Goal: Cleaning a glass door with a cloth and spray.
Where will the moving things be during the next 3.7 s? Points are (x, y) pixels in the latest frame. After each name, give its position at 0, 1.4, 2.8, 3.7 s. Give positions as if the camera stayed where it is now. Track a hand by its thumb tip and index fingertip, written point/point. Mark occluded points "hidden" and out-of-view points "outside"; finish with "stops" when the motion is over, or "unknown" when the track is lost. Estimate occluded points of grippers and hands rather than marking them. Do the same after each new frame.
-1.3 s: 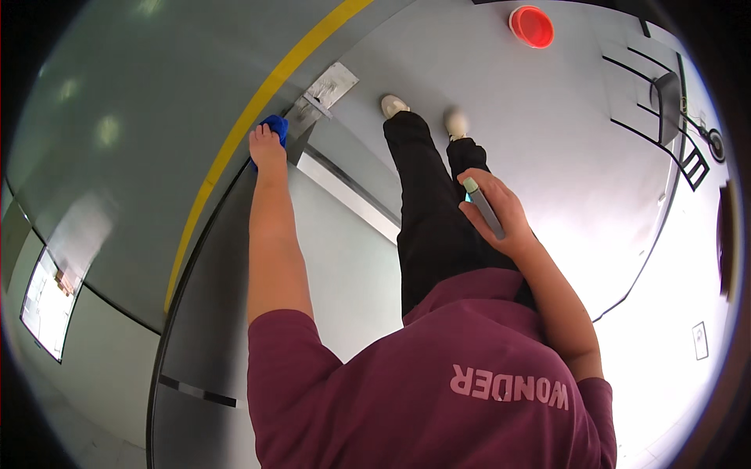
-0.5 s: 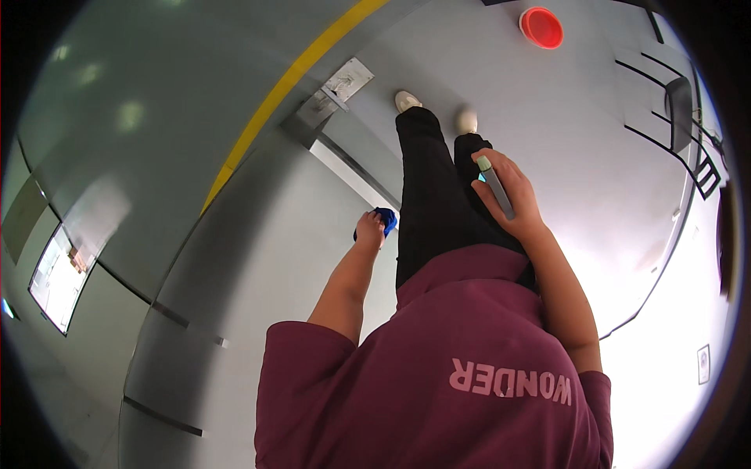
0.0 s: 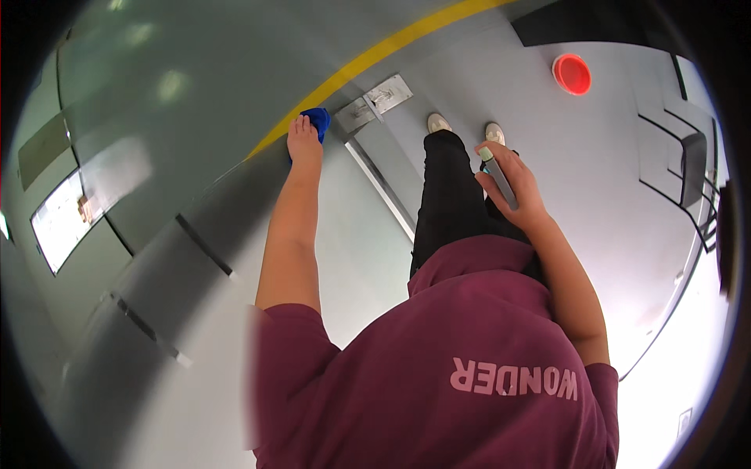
blue cleaning cloth: (315, 121) (343, 194) (290, 195) (318, 171)
teal spray bottle with gray trigger head: (493, 174) (549, 187) (555, 213) (538, 264)
left hand: (315, 141)/(311, 126) (333, 218)/(327, 200) (305, 230)/(291, 208) (322, 183)/(314, 169)
right hand: (481, 179)/(484, 150) (539, 177)/(539, 152) (546, 205)/(544, 187) (534, 259)/(538, 240)

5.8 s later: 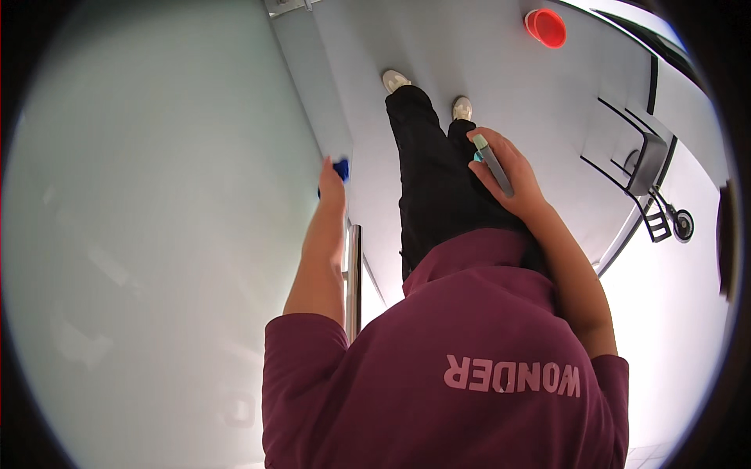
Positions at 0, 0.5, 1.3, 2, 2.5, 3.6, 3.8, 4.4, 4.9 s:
blue cleaning cloth: (340, 171) (341, 152) (423, 165) (391, 211) (386, 205) (331, 216) (330, 182) (344, 214) (351, 218)
teal spray bottle with gray trigger head: (489, 162) (481, 163) (465, 160) (407, 184) (408, 180) (548, 198) (530, 206) (509, 195) (511, 200)
left hand: (329, 169)/(328, 158) (339, 164)/(339, 153) (414, 166)/(413, 161) (387, 217)/(384, 208) (382, 210)/(382, 204) (329, 240)/(329, 233) (316, 195)/(317, 186) (339, 215)/(336, 213) (345, 224)/(343, 221)
right hand: (478, 166)/(481, 135) (469, 169)/(471, 140) (456, 168)/(446, 151) (390, 205)/(381, 198) (390, 198)/(379, 188) (551, 180)/(557, 172) (536, 192)/(541, 185) (520, 186)/(526, 178) (520, 191)/(526, 182)

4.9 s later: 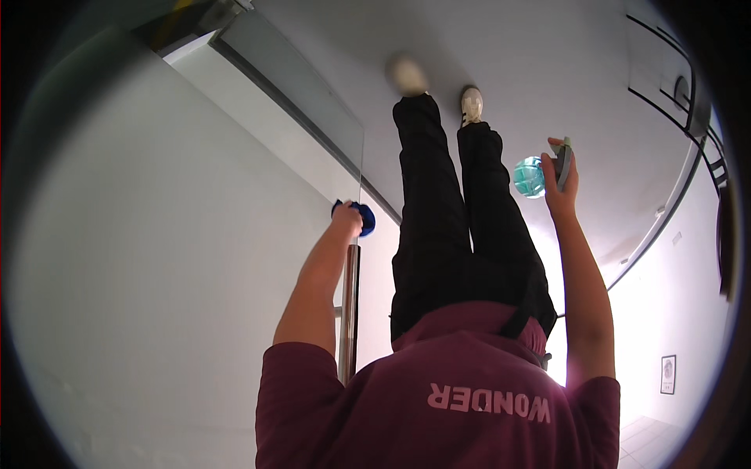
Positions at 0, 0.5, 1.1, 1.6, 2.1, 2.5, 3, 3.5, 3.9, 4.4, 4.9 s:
blue cleaning cloth: (363, 218) (358, 211) (356, 182) (319, 123) (309, 124) (282, 84) (358, 208) (280, 139) (260, 128) (247, 149) (337, 244)
teal spray bottle with gray trigger head: (539, 175) (528, 166) (526, 168) (527, 160) (519, 163) (517, 164) (519, 159) (527, 180) (525, 186) (547, 199) (546, 210)
left hand: (356, 227)/(354, 223) (352, 217)/(350, 213) (350, 190)/(346, 181) (320, 140)/(315, 136) (295, 133)/(291, 129) (281, 103)/(277, 97) (347, 219)/(347, 219) (263, 161)/(266, 155) (256, 160)/(252, 153) (243, 184)/(245, 169) (306, 254)/(312, 252)
right hand: (549, 159)/(556, 144) (538, 150)/(546, 135) (530, 153)/(537, 139) (528, 142)/(535, 128) (521, 146)/(528, 131) (522, 150)/(527, 136) (524, 145)/(530, 129) (530, 159)/(538, 143) (529, 163)/(537, 148) (554, 180)/(565, 166) (551, 196)/(560, 178)

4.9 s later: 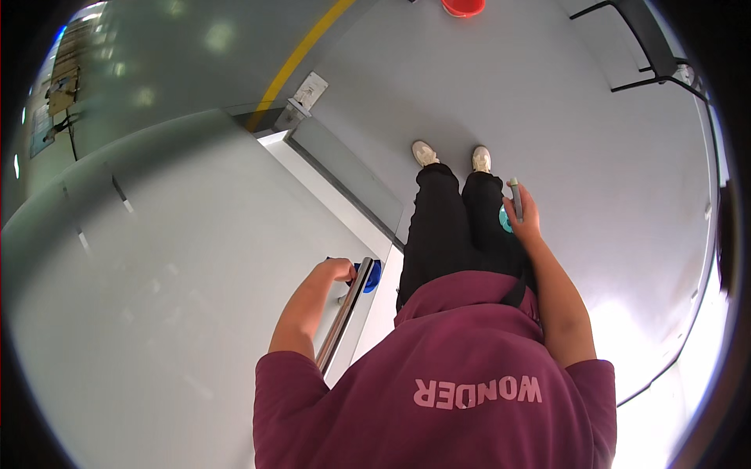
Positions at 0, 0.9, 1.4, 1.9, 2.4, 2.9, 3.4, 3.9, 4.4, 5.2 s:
blue cleaning cloth: (371, 276) (346, 238) (337, 258) (363, 233) (358, 221) (363, 245) (321, 298) (353, 315) (396, 283) (355, 335)
teal spray bottle with gray trigger head: (510, 213) (506, 152) (504, 114) (493, 89) (491, 85) (504, 81) (452, 78) (461, 71) (434, 91) (440, 80)
left hand: (346, 278)/(353, 280) (341, 251)/(344, 248) (360, 259)/(359, 258) (356, 227)/(355, 234) (350, 225)/(349, 224) (340, 262)/(350, 256) (328, 303)/(314, 293) (352, 334)/(343, 312) (376, 289)/(378, 282) (347, 342)/(345, 343)
right hand: (508, 200)/(514, 184) (497, 138)/(505, 119) (493, 93)/(497, 75) (473, 66)/(471, 48) (469, 70)/(463, 51) (481, 68)/(474, 51) (425, 71)/(412, 55) (441, 73)/(427, 58) (412, 92)/(397, 75) (417, 83)/(401, 76)

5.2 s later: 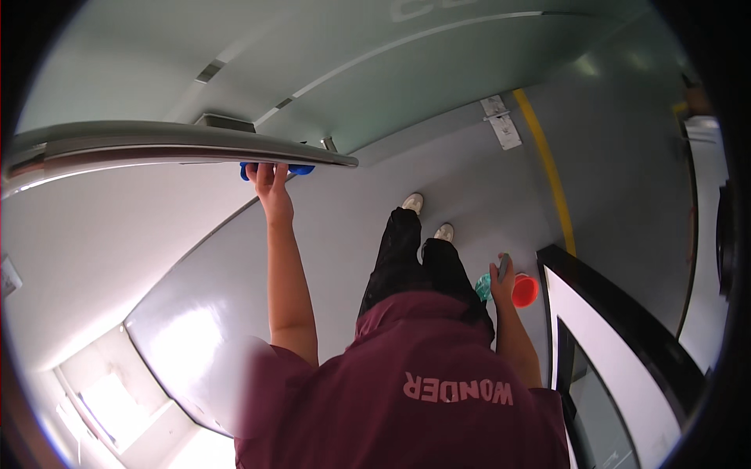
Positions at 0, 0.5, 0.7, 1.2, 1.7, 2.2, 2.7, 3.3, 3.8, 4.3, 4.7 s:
blue cleaning cloth: (291, 170) (280, 161) (253, 170) (285, 172) (338, 157) (360, 162) (303, 164) (370, 158) (374, 144) (397, 138) (407, 126)
teal spray bottle with gray trigger head: (489, 283) (481, 262) (467, 235) (437, 197) (427, 177) (428, 180) stops
left hand: (283, 160)/(277, 153) (262, 163)/(254, 161) (266, 166)/(262, 164) (292, 169)/(289, 166) (317, 153)/(314, 152) (352, 161)/(349, 158) (330, 145)/(322, 144) (362, 167)/(370, 158) (373, 146)/(371, 140) (387, 144)/(393, 136) (403, 133)/(408, 127)
right hand: (493, 266)/(503, 256) (482, 249)/(490, 239) (468, 227)/(474, 219) (436, 193)/(437, 185) (428, 171)/(427, 164) (430, 170)/(429, 163) (430, 170)/(429, 162) (429, 172)/(429, 165) stops

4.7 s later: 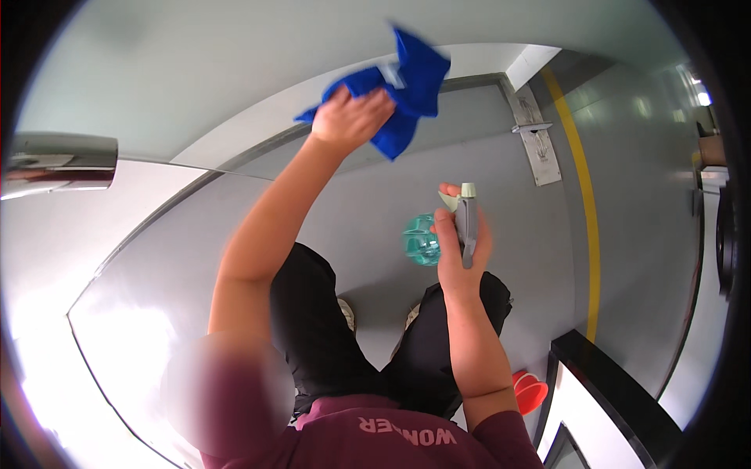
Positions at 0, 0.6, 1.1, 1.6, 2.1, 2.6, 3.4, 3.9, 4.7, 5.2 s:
blue cleaning cloth: (390, 91) (414, 29) (369, 148) outside (420, 132) (482, 102) (573, 66) (490, 104) (521, 104) (465, 119)
teal spray bottle with gray trigger head: (433, 237) (430, 238) (435, 243) (440, 234) (442, 256) (429, 261) (500, 201) (533, 207) (534, 204) (541, 218)
left hand: (378, 108)/(394, 94) (393, 40)/(408, 14) (365, 150)/(387, 143) (511, 19)/outside (406, 129)/(417, 123) (454, 98)/(475, 94) (571, 58)/(592, 60) (485, 104)/(495, 105) (515, 99)/(526, 98) (455, 114)/(465, 115)
right hand: (445, 212)/(450, 190) (425, 220)/(431, 199) (429, 231)/(435, 206) (417, 225)/(424, 198) (410, 262)/(401, 232) (410, 282)/(389, 264) (489, 181)/(499, 163) (532, 190)/(546, 178) (530, 181)/(547, 174) (536, 199)/(552, 190)

